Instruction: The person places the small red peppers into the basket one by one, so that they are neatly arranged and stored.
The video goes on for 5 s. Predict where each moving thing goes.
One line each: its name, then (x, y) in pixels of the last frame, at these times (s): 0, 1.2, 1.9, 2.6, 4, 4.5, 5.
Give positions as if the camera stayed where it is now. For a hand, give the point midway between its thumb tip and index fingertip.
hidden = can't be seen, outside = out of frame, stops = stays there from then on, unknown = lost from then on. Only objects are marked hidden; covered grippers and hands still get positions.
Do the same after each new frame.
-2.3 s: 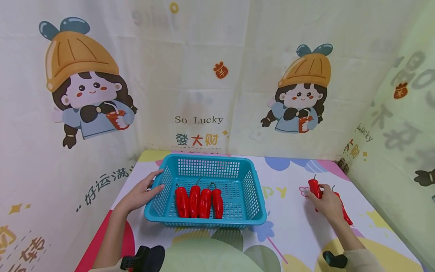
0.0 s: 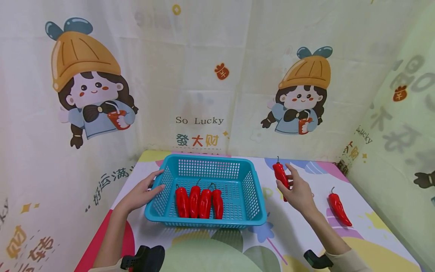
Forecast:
small red pepper: (281, 177) (262, 176) (244, 183) (236, 191) (229, 203) stops
right hand: (283, 175) (263, 175) (242, 181) (233, 187) (234, 186) (242, 182) (248, 181)

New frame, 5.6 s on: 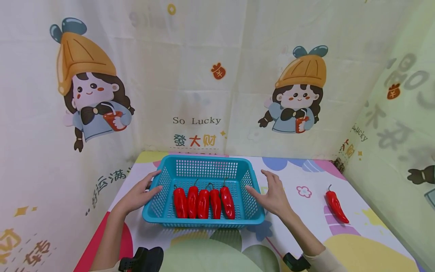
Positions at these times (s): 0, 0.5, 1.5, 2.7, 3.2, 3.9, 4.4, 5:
right hand: (255, 181) (269, 183) (296, 189) (325, 193) (329, 194) (332, 201) stops

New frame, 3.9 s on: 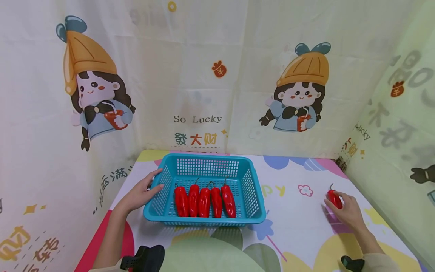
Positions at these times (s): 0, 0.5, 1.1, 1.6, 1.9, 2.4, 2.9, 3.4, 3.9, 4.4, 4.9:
small red pepper: (336, 201) (336, 202) (335, 202) (331, 194) (327, 188) (319, 180) (309, 174) (299, 173) (290, 174) (279, 177) (266, 179)
right hand: (334, 200) (335, 201) (334, 201) (329, 194) (325, 188) (316, 180) (304, 174) (293, 173) (283, 174) (272, 177) (259, 180)

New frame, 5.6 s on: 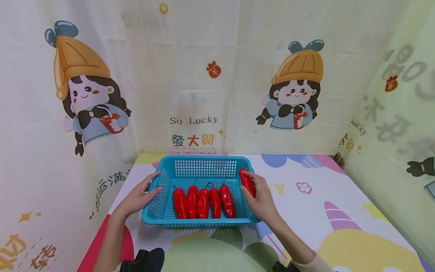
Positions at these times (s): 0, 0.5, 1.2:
small red pepper: (248, 184) (241, 201) (237, 201)

